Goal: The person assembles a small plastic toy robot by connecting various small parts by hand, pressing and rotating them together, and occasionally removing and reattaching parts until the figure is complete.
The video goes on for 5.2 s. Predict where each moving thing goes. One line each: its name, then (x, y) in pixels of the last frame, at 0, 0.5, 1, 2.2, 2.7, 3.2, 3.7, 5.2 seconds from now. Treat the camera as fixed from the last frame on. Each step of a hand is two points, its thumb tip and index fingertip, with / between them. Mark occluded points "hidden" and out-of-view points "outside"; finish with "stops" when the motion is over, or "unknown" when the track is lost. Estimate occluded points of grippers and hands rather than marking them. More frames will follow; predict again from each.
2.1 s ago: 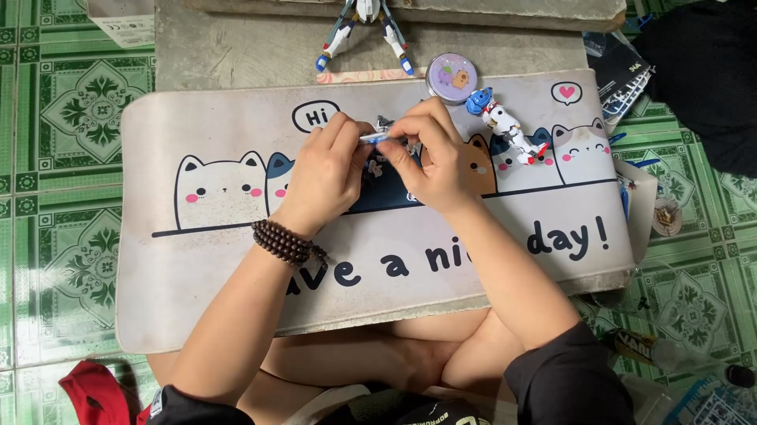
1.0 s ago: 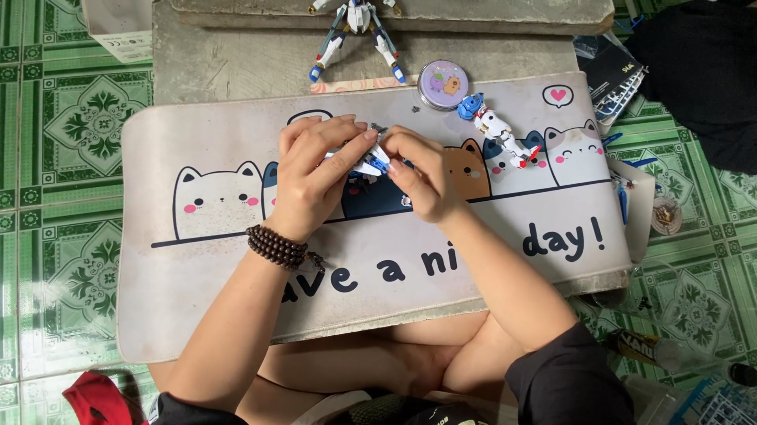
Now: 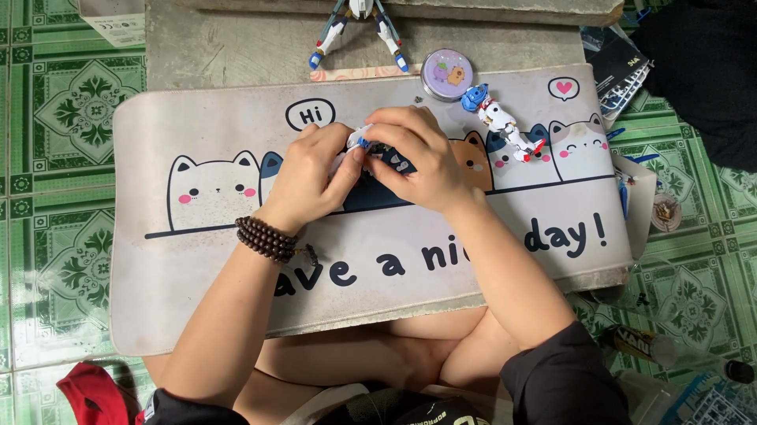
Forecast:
white and gray toy robot part assembly: (358, 138) (358, 141) (357, 142) (349, 146) (348, 144) (341, 141) (339, 145) (368, 119)
left hand: (362, 149)/(365, 149) (357, 150)/(356, 157) (355, 151)/(348, 159) (345, 159)/(342, 179) (347, 149)/(353, 172) (352, 158)/(349, 164) (355, 154)/(349, 162) (360, 133)/(360, 116)
right hand: (369, 146)/(366, 136) (365, 146)/(362, 135) (365, 146)/(362, 137) (369, 141)/(353, 133) (365, 147)/(354, 128) (364, 151)/(354, 134) (366, 148)/(352, 124) (381, 121)/(376, 132)

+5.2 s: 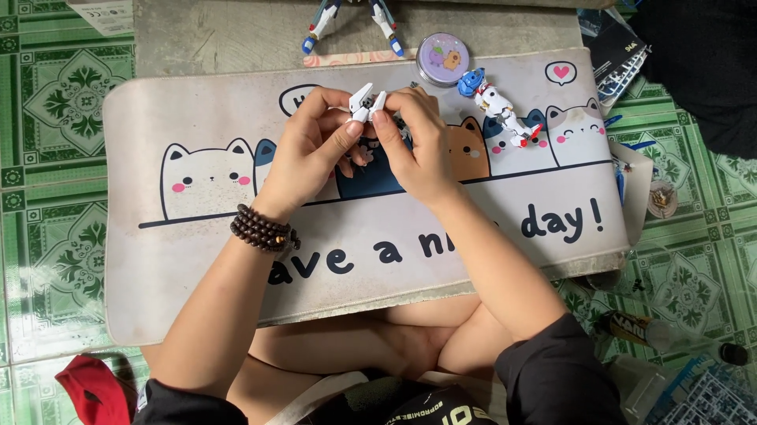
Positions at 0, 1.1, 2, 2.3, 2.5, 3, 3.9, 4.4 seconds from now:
white and gray toy robot part assembly: (364, 106) (379, 95) (421, 85) (414, 90) (405, 91) (382, 101) (418, 68) (412, 63)
left hand: (356, 121)/(356, 103) (349, 117)/(335, 114) (414, 173)/(389, 101) (429, 202)/(402, 107) (425, 179)/(406, 121) (403, 174)/(403, 131) (444, 195)/(399, 115) (444, 179)/(404, 114)
right hand: (377, 108)/(372, 119) (393, 93)/(385, 97) (437, 75)/(427, 83) (429, 81)/(414, 88) (421, 76)/(410, 87) (400, 95)/(387, 101) (430, 62)/(410, 63) (426, 60)/(407, 64)

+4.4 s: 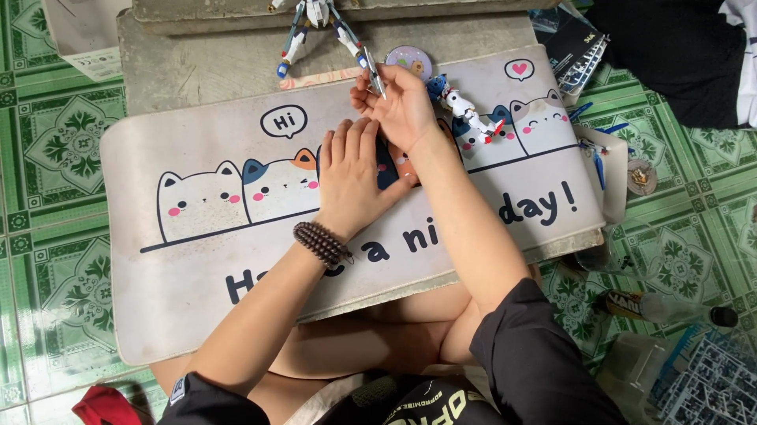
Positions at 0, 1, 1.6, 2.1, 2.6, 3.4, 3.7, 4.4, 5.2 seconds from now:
white and gray toy robot part assembly: (373, 73) (335, 115) (335, 110) (337, 112) (331, 108) (338, 107) (332, 106) (328, 105) (323, 114)
left hand: (415, 174)/(370, 119) (321, 110)/(320, 109) (316, 107)/(325, 114) (324, 113)/(328, 122) (332, 114)/(324, 101) (335, 119)/(325, 106) (318, 104)/(329, 115) (315, 111)/(329, 123) (327, 121)/(333, 108)
right hand: (385, 69)/(369, 75) (340, 113)/(335, 100) (345, 109)/(334, 104) (348, 105)/(336, 102) (348, 106)/(331, 97) (348, 118)/(334, 94) (343, 118)/(331, 99) (345, 106)/(337, 116) (340, 116)/(323, 94)

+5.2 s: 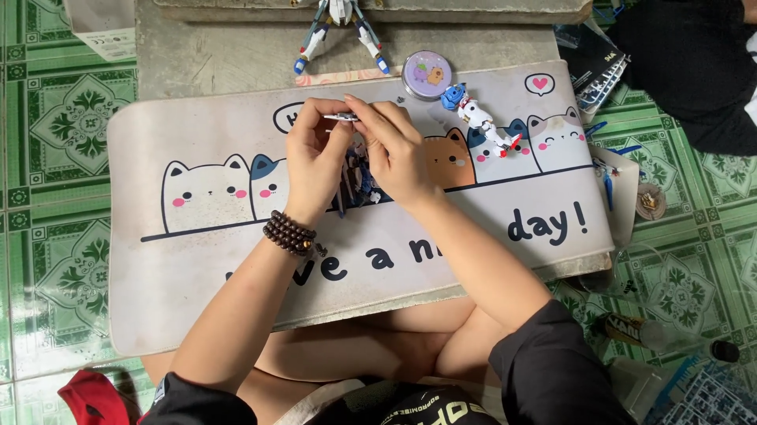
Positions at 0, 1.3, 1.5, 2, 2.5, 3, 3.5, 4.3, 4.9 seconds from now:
white and gray toy robot part assembly: (342, 117) (356, 99) (361, 109) (365, 117) (371, 108) stops
left hand: (345, 124)/(352, 111) (351, 133)/(338, 81) (354, 120)/(360, 104) (349, 126)/(354, 117) (350, 126)/(349, 129) (347, 123)/(346, 131) (351, 124)/(354, 121) (354, 121)/(350, 119) (343, 121)/(346, 125)
right hand: (359, 120)/(344, 97) (374, 110)/(374, 77) (380, 102)/(373, 105) (383, 99)/(371, 104) (364, 117)/(368, 92) (360, 121)/(366, 97) (364, 119)/(360, 115) (370, 115)/(364, 111) (367, 118)/(362, 107)

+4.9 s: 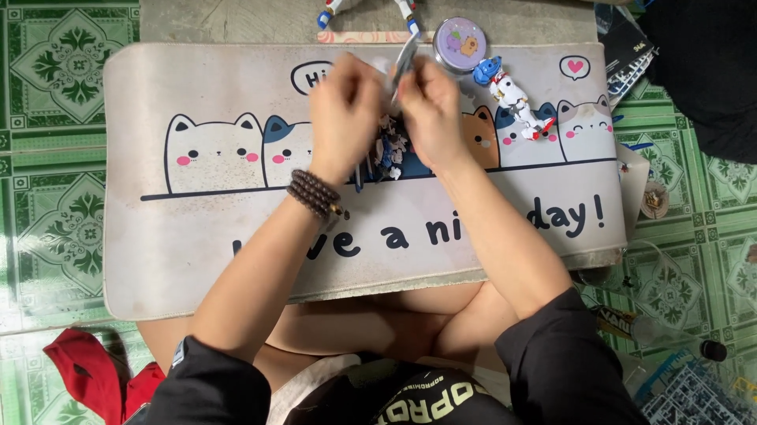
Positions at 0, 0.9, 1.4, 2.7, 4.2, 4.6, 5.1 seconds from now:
white and gray toy robot part assembly: (402, 66) (389, 64) (367, 77) (370, 74) (368, 79) (371, 70) (384, 86)
left hand: (371, 83)/(374, 88) (352, 101)/(362, 100) (363, 70)/(350, 81) (369, 76)/(366, 64) (363, 81)/(366, 52) (381, 84)/(378, 70) (392, 100)/(387, 83)
right hand: (399, 82)/(395, 69) (392, 83)/(383, 70) (373, 93)/(371, 91) (389, 84)/(381, 75) (394, 92)/(387, 79) (392, 85)/(398, 68) (390, 96)/(402, 73)

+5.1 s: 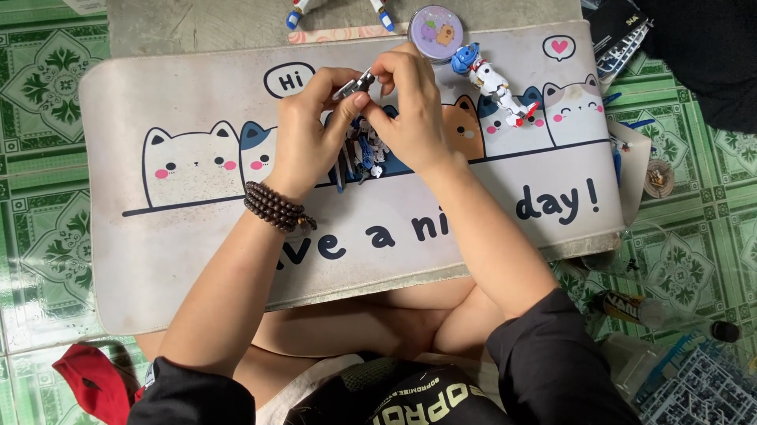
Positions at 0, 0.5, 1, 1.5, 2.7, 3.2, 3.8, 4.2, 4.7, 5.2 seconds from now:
white and gray toy robot part assembly: (356, 85) (368, 84) (372, 66) (368, 74) (363, 65) (364, 67) (371, 75) (356, 85) (354, 68) (348, 71)
left hand: (365, 98)/(358, 81) (324, 77)/(361, 67) (350, 87)/(352, 63) (357, 97)/(350, 85) (355, 92)/(349, 81) (347, 85)/(351, 70) (320, 66)/(335, 66) (331, 74)/(345, 93) (343, 80)/(347, 93) (322, 63)/(330, 92)
right hand: (365, 94)/(372, 70) (355, 100)/(377, 71) (368, 83)/(357, 59) (366, 85)/(363, 68) (363, 89)/(354, 64) (367, 84)/(367, 55) (368, 79)/(364, 58) (372, 94)/(348, 67) (364, 85)/(355, 56) (357, 93)/(355, 47)

